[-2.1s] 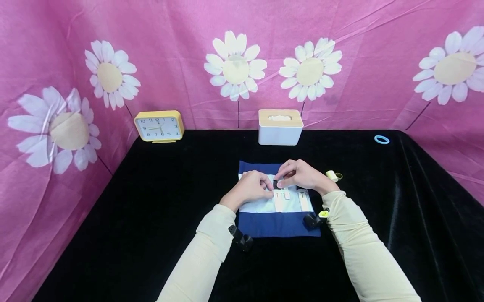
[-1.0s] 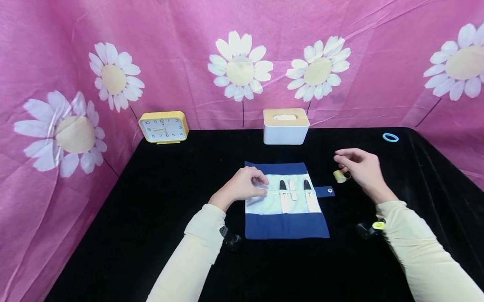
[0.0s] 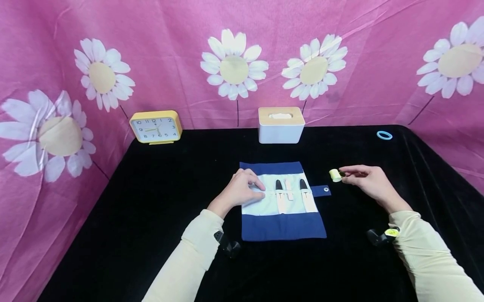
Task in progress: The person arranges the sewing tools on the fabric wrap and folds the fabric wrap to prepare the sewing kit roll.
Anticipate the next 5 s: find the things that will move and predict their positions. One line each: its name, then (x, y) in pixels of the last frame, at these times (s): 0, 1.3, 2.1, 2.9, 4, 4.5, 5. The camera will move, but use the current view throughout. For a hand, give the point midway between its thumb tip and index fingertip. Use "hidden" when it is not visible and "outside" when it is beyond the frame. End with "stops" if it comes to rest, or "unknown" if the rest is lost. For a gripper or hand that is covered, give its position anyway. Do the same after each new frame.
small gold ring thimble: (343, 174) (326, 161) (272, 180) (267, 185) (266, 186) (266, 189) (268, 190)
right hand: (350, 176) (333, 162) (278, 181) (274, 186) (273, 186) (272, 189) (272, 191)

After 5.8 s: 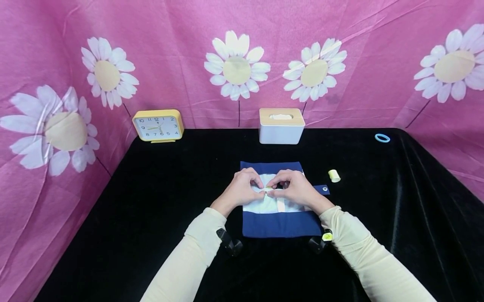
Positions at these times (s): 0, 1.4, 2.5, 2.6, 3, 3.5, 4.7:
pale yellow thread spool: (334, 176) (334, 176) (334, 176) (334, 176) (333, 175) (321, 166) (254, 181)
left hand: (268, 194) (253, 185) (252, 195) stops
right hand: (273, 192) (297, 167) (344, 175) (345, 176) (344, 175) (331, 167) (261, 182)

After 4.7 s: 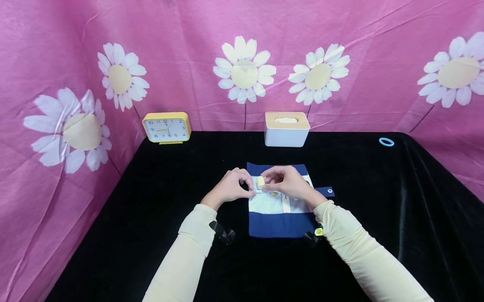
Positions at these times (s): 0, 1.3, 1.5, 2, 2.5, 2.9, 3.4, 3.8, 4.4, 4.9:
left hand: (258, 195) (258, 195) (259, 193) (261, 191) (260, 191) (260, 191) (260, 193) (260, 194) (260, 193) (254, 172)
right hand: (267, 183) (267, 181) (266, 180) (265, 183) (265, 183) (265, 184) (265, 186) (265, 187) (266, 185) (281, 169)

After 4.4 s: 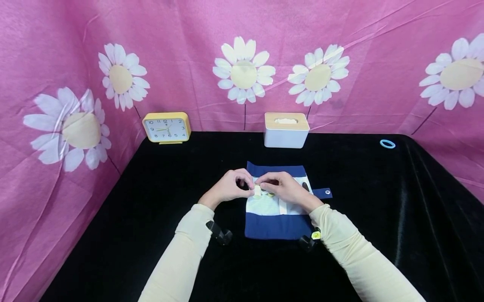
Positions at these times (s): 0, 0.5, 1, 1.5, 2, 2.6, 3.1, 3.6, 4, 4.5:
pale yellow thread spool: (257, 190) (258, 190) (258, 190) (258, 190) (258, 190) (258, 193) (264, 198) (264, 202) stops
left hand: (257, 193) (252, 172) (252, 166) (254, 167) (252, 167) (250, 168) (253, 176) (252, 180) (257, 173) (256, 175)
right hand: (263, 185) (278, 169) (320, 208) (323, 229) (323, 227) (328, 212) (333, 196) (332, 202) (334, 207) (334, 207)

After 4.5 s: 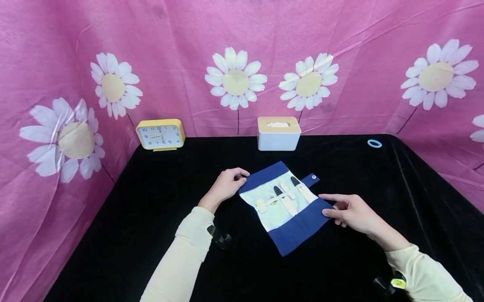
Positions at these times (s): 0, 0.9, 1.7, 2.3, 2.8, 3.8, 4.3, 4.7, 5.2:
navy and mint fabric wrap: (284, 204) (273, 201) (270, 200) (269, 201) (269, 197) (265, 199) stops
small gold ring thimble: (272, 202) (269, 204) (264, 205) stops
pale yellow thread spool: (261, 206) (266, 214) stops
left hand: (252, 178) (243, 194) (241, 193) (244, 181) (238, 185) (235, 188) (245, 213) (243, 228) (243, 225)
right hand: (328, 206) (314, 177) (310, 178) (310, 194) (304, 180) (296, 191) (295, 216) (300, 221) (300, 220)

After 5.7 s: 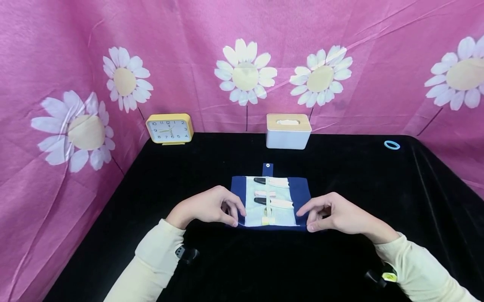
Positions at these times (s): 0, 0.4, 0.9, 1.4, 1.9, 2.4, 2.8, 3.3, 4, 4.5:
navy and mint fabric wrap: (271, 202) (270, 202) (271, 200) (271, 199) (271, 199) (271, 199) (271, 199) (271, 199) (271, 199) (273, 214)
left hand: (245, 224) (244, 214) (243, 206) (244, 204) (245, 205) (246, 204) (255, 219) (252, 220) (251, 212) (250, 221)
right hand: (310, 224) (309, 217) (308, 207) (307, 205) (307, 207) (300, 219) (301, 220) (301, 220) (304, 216) (306, 223)

